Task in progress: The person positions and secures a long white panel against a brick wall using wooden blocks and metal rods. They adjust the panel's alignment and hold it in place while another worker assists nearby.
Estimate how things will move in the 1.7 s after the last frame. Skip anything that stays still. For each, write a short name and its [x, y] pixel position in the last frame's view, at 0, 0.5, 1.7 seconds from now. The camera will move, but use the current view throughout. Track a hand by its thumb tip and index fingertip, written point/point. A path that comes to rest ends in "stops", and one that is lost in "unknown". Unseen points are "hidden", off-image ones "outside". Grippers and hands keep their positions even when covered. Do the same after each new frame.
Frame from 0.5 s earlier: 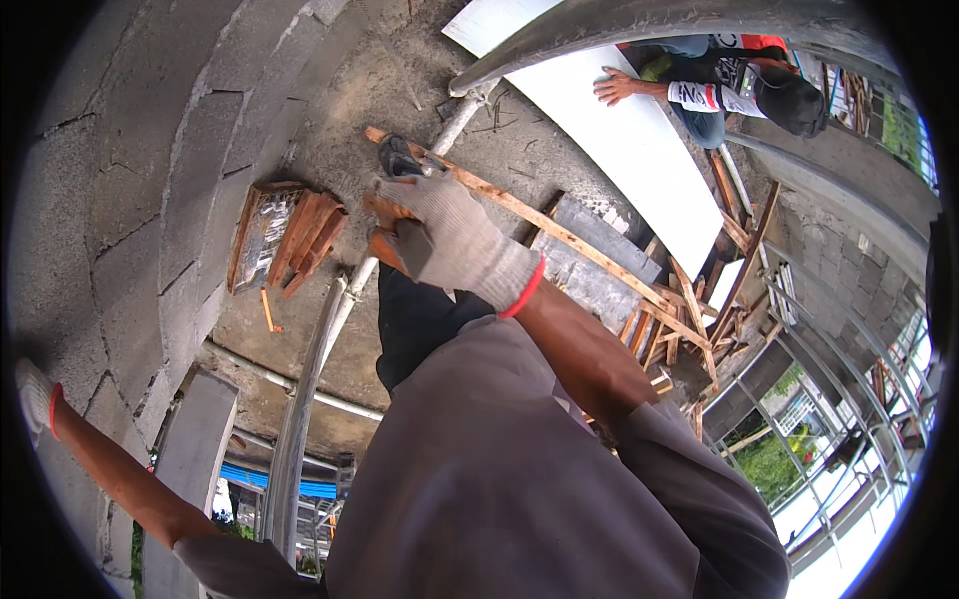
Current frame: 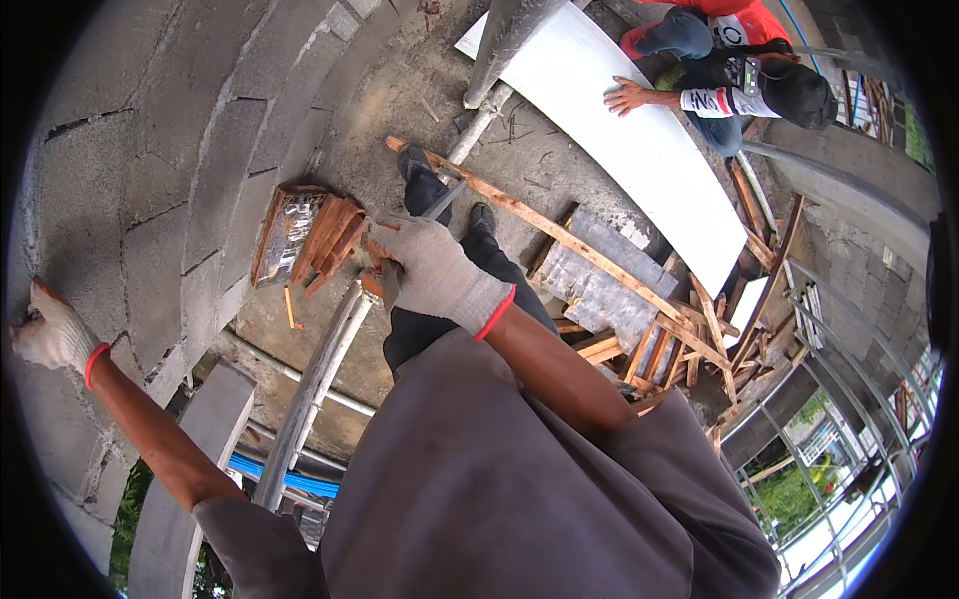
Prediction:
gray metal hammer: [399, 262] [459, 238] [502, 228]
right hand: [385, 273]/[378, 248] [415, 291]/[408, 260] [432, 269]/[437, 236]

